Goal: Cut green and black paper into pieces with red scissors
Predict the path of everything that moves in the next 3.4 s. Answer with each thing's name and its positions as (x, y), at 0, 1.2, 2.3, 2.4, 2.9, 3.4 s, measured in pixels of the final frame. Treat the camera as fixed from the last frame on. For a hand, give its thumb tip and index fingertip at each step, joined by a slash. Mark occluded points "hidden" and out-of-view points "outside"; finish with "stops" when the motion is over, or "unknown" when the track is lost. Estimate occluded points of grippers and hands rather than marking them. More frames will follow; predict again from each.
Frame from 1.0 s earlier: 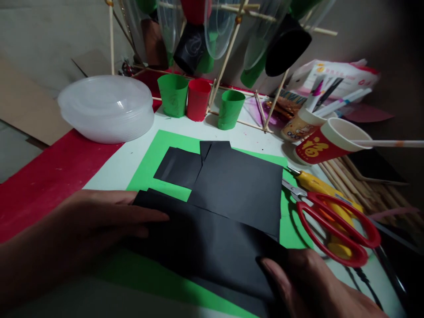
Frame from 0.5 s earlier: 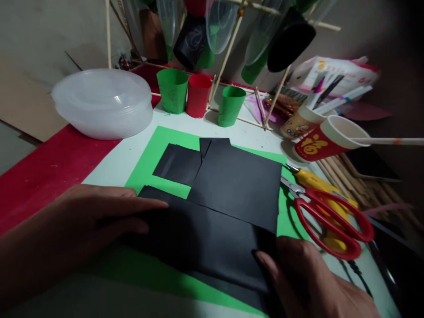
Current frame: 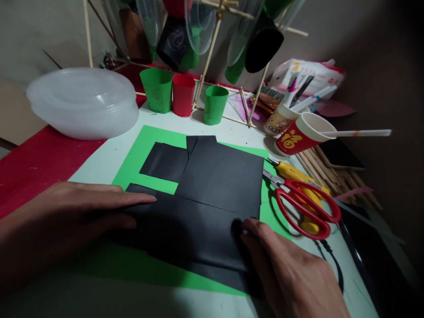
right hand: (251, 243)/(243, 229) (275, 255)/(244, 235) outside/(172, 271) outside/(172, 270) (194, 300)/(176, 271) (233, 317)/(215, 278)

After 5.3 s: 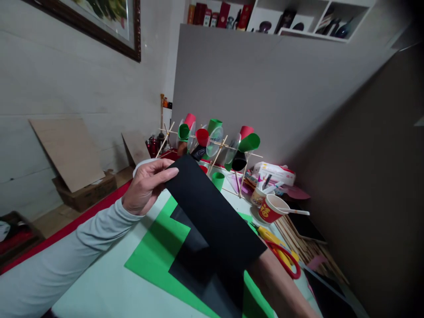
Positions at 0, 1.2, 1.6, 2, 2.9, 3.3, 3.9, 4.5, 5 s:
folded black paper strip: (213, 215) (209, 233) (200, 265) (211, 244) (221, 259) (215, 248) (204, 249) (192, 235) (191, 234)
left hand: (181, 171)/(180, 172) (189, 208)/(189, 205) (205, 253)/(193, 259) (218, 243)/(221, 226) (221, 245)/(219, 241) (218, 228)/(218, 229) (230, 250)/(216, 248) (207, 205)/(196, 206) (198, 188)/(185, 190)
right hand: (244, 227)/(220, 237) (246, 225)/(237, 223) (242, 228)/(233, 220) (235, 224)/(227, 242) (257, 219)/(249, 235) (233, 227)/(235, 252) (212, 254)/(232, 277) (208, 247)/(226, 270) (215, 245)/(225, 264)

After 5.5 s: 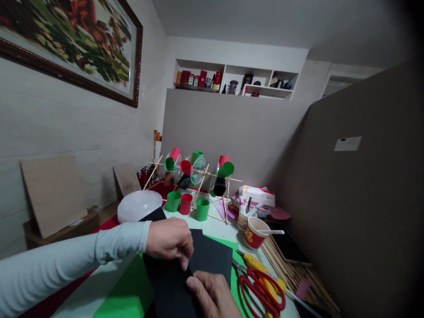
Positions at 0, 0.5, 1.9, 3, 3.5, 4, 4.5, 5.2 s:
folded black paper strip: (169, 274) (159, 269) (177, 228) (165, 208) (165, 208) (165, 208) (164, 208) (170, 214)
red-handled scissors: (254, 283) (254, 283) (249, 272) (209, 261) stops
left hand: (195, 272)/(180, 275) (161, 225)/(156, 227) (180, 228)/(170, 236) (167, 207)/(171, 206) (168, 207)/(170, 207) (165, 208)/(169, 207) (166, 208)/(170, 207) (174, 218)/(172, 225)
right hand: (187, 274)/(202, 301) (183, 280)/(193, 311) (246, 268)/(245, 265) (221, 262)/(201, 269) (225, 256)/(199, 279) (226, 259)/(199, 279) (222, 257)/(199, 279) (222, 257)/(198, 276)

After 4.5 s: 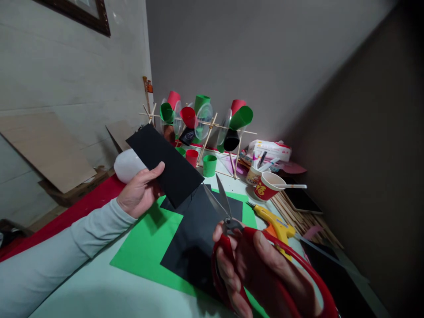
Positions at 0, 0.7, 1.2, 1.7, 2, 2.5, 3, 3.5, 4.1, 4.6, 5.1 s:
folded black paper strip: (165, 164) (173, 172) (164, 163) (165, 164) (168, 167) (170, 170) (167, 170) (174, 180) (180, 188) (178, 189) (180, 191)
red-handled scissors: (240, 237) (241, 236) (232, 236) (232, 237) (232, 236) (236, 235) (237, 241) (236, 243) (231, 245) (230, 244) (226, 245)
left hand: (168, 165)/(172, 163) (179, 175)/(177, 183) (168, 165)/(171, 166) (169, 165)/(169, 167) (174, 168)/(173, 173) (179, 175)/(172, 192) (177, 175)/(172, 188) (179, 183)/(177, 184) (181, 190)/(184, 185) (182, 192)/(187, 186) (184, 194)/(189, 188)
right hand: (252, 223)/(218, 243) (249, 222)/(216, 239) (247, 231)/(212, 244) (249, 230)/(212, 242) (247, 227)/(214, 243) (241, 226)/(210, 240) (234, 227)/(213, 247) (237, 227)/(210, 247) (233, 231)/(213, 237) (230, 235)/(210, 229) (225, 233)/(210, 239)

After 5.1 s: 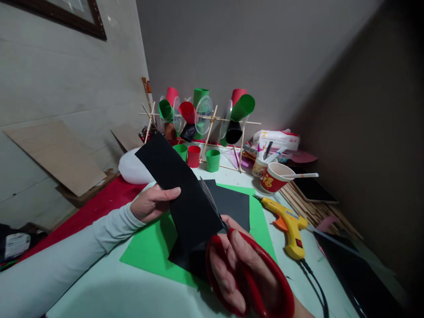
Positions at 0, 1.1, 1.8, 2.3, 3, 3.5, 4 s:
folded black paper strip: (182, 187) (184, 193) (184, 194) (183, 198) (184, 206) (181, 235) hidden
red-handled scissors: (229, 238) (231, 238) (229, 236) (226, 239) (237, 230) (246, 228) (230, 229)
left hand: (185, 189)/(191, 183) (186, 197)/(194, 192) (186, 199)/(196, 195) (186, 201)/(196, 196) (181, 209)/(196, 198) (176, 223)/(193, 218) unknown
right hand: (230, 226)/(214, 234) (232, 226)/(216, 227) (227, 222)/(214, 235) (230, 225)/(213, 236) (234, 218)/(221, 216) (236, 227)/(237, 205) (243, 235)/(225, 218)

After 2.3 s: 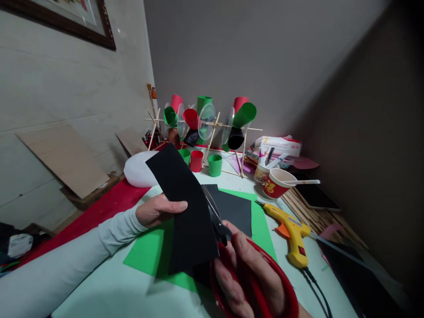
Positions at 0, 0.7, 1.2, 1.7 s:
folded black paper strip: (187, 201) (187, 210) (185, 238) hidden
red-handled scissors: (229, 243) (239, 235) (248, 233) (232, 234)
left hand: (189, 205)/(199, 200) (184, 213)/(198, 202) (179, 226)/(196, 222) unknown
right hand: (232, 229)/(216, 240) (236, 222)/(223, 221) (238, 232)/(239, 209) (245, 240)/(227, 222)

